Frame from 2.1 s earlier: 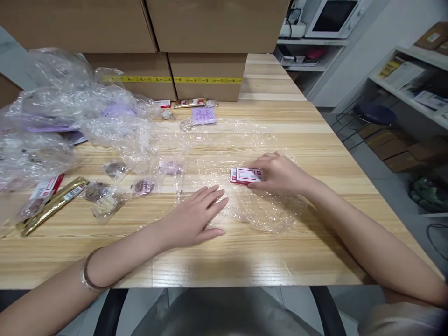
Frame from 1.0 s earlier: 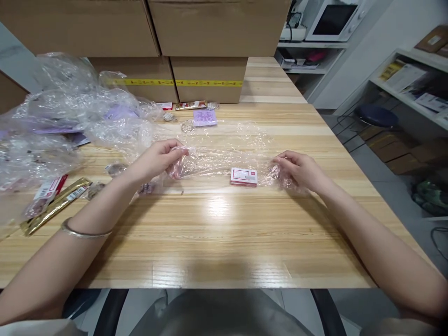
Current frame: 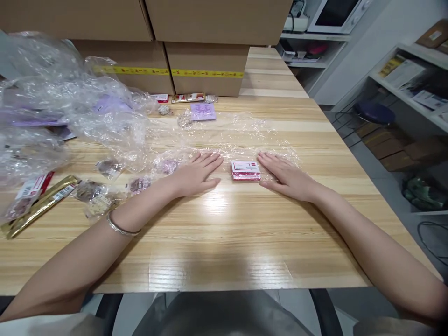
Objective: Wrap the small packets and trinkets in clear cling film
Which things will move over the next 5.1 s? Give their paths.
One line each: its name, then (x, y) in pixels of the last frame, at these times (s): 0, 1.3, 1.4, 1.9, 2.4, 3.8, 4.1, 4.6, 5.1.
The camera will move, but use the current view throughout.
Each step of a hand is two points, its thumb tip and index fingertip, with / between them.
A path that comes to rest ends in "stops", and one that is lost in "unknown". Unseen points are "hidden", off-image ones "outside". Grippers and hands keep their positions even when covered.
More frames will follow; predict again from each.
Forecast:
small red and white box: (246, 170) (242, 167) (242, 167) (242, 167) (242, 167) (242, 164) (242, 163) (248, 159) (248, 160)
clear cling film sheet: (234, 154) (238, 162) stops
left hand: (219, 181)/(223, 159) (187, 160)/(174, 171) (185, 163)/(177, 167) (206, 183)/(211, 164) (202, 181)/(212, 167) (191, 158)/(185, 160) (203, 175)/(210, 168) (195, 161)/(198, 161) (190, 152)/(184, 144)
right hand: (262, 185)/(254, 157) (288, 170)/(304, 177) (289, 171)/(307, 177) (270, 191)/(254, 167) (283, 178)/(262, 166) (282, 165)/(302, 175) (277, 176)/(268, 162) (281, 157)/(275, 157) (278, 155)/(282, 135)

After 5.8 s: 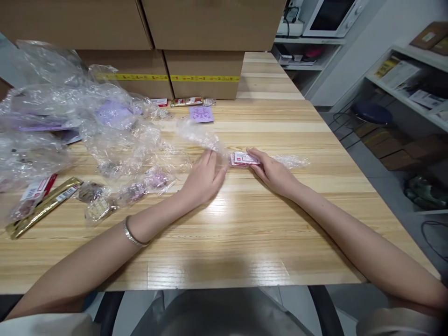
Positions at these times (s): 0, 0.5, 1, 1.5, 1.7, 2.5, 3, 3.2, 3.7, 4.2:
small red and white box: (244, 159) (254, 161) (253, 162) (253, 164) (253, 166) (252, 168) (249, 164) (243, 161) (249, 142) (247, 91)
clear cling film sheet: (234, 157) (263, 153) (265, 158) (261, 149) (256, 151) (252, 167) (249, 165) (243, 161) (249, 141) (247, 91)
left hand: (228, 166)/(224, 152) (259, 179)/(253, 157) (248, 165)/(256, 154) (252, 170)/(257, 163) (246, 171)/(259, 167) (247, 168)/(260, 152) (241, 178)/(252, 149) (234, 177)/(248, 149) (235, 152)/(232, 150) (208, 174)/(213, 164)
right hand: (251, 167)/(247, 148) (265, 168)/(258, 151) (256, 187)/(263, 189) (261, 161)/(258, 167) (257, 164)/(254, 151) (249, 177)/(239, 162) (249, 180)/(248, 149) (251, 168)/(243, 156) (252, 141)/(254, 136) (253, 94)/(252, 94)

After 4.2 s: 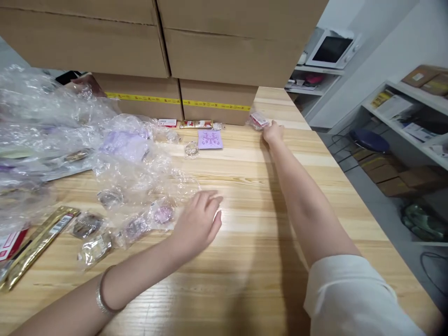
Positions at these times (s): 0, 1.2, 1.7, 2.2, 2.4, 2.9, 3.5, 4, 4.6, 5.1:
clear cling film sheet: (146, 182) (209, 204) (212, 217) (226, 203) (246, 212) (242, 217) (233, 233) (235, 234) (236, 231) (243, 239)
round dark purple snack packet: (134, 228) (134, 228) (134, 228) (134, 228) (134, 228) (134, 228) hidden hidden hidden (257, 221)
round pink snack packet: (163, 214) (163, 214) (163, 214) (163, 214) (163, 214) (163, 214) (163, 214) (206, 220) hidden hidden
left hand: (219, 213)/(224, 201) (186, 179)/(186, 173) (182, 182)/(176, 168) (159, 157)/(143, 139) (235, 246)/(235, 211) (222, 293)/(240, 274) (163, 247)/(169, 212) (211, 245)/(209, 200) (162, 190)/(157, 189) (261, 224)/(254, 215)
right hand: (263, 123)/(262, 122) (265, 204)/(256, 167) (264, 215)/(261, 198) (291, 193)/(303, 197) (284, 194)/(284, 174) (271, 160)/(275, 170) (240, 219)/(239, 189) (240, 217)/(240, 187) (241, 217)/(237, 190) (281, 188)/(270, 180)

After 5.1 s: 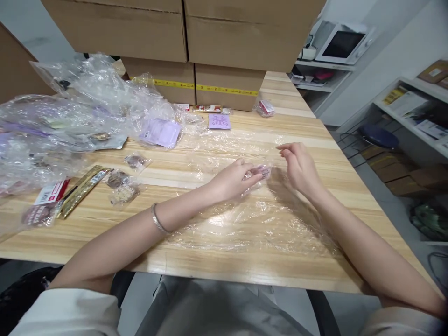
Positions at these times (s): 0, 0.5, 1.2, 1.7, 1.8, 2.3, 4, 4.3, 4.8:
clear cling film sheet: (245, 201) (245, 201) (245, 201) (246, 186) (248, 179) (245, 164) (245, 162) stops
round dark purple snack packet: (260, 172) (267, 181) (263, 186) (264, 186) (264, 186) (264, 186) (259, 169) (255, 170) (255, 167)
round pink snack packet: hidden (238, 189) (243, 181) (241, 180) (241, 180) hidden (238, 166) stops
left hand: (263, 177)/(257, 177) (233, 199)/(242, 181) (245, 187)/(245, 178) (228, 210)/(234, 214) (222, 197)/(226, 203) (242, 188)/(258, 183) (198, 152)/(191, 162) (195, 155)/(189, 161) (195, 172)/(206, 160)
right hand: (282, 153)/(273, 150) (269, 190)/(254, 175) (260, 196)/(254, 183) (275, 226)/(260, 219) (287, 212)/(270, 209) (284, 170)/(286, 153) (293, 164)/(301, 178) (287, 167)/(295, 177) (287, 176)/(277, 161)

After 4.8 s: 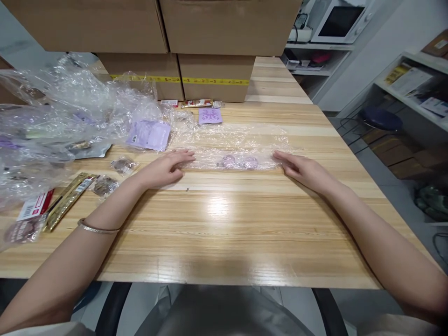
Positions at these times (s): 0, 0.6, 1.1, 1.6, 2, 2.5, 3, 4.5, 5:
clear cling film sheet: (236, 156) (233, 160) (233, 161) (234, 166) (235, 165) (236, 164) (260, 161) (234, 161) (259, 134)
left hand: (186, 173)/(197, 159) (181, 154)/(178, 161) (186, 168)/(195, 164) (184, 157)/(182, 147) (214, 186)/(220, 166) (185, 150)/(191, 149) (243, 173)/(250, 165) (214, 170)/(228, 161) (215, 145)/(216, 155)
right hand: (283, 170)/(272, 155) (282, 160)/(288, 165) (283, 174)/(269, 166) (286, 160)/(289, 158) (259, 185)/(252, 162) (254, 185)/(251, 161) (259, 182)/(265, 181) (245, 182)/(233, 156) (269, 131)/(267, 131)

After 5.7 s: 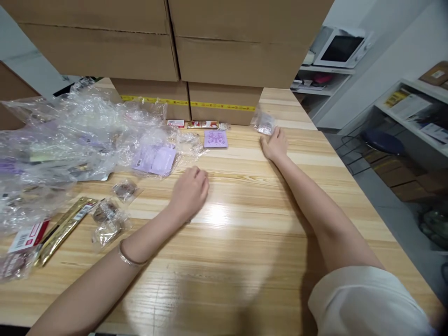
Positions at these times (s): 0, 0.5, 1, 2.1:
clear cling film sheet: (160, 143) (164, 147) (251, 167) (272, 196)
large lavender pouch: (154, 159) (154, 159) (178, 227) (173, 198)
left hand: (207, 177)/(209, 179) (181, 163)/(185, 165) (198, 157)/(213, 163) (236, 197)/(231, 191)
right hand: (263, 137)/(278, 128) (250, 187)/(253, 169) (266, 205)/(255, 162) (314, 174)/(306, 153)

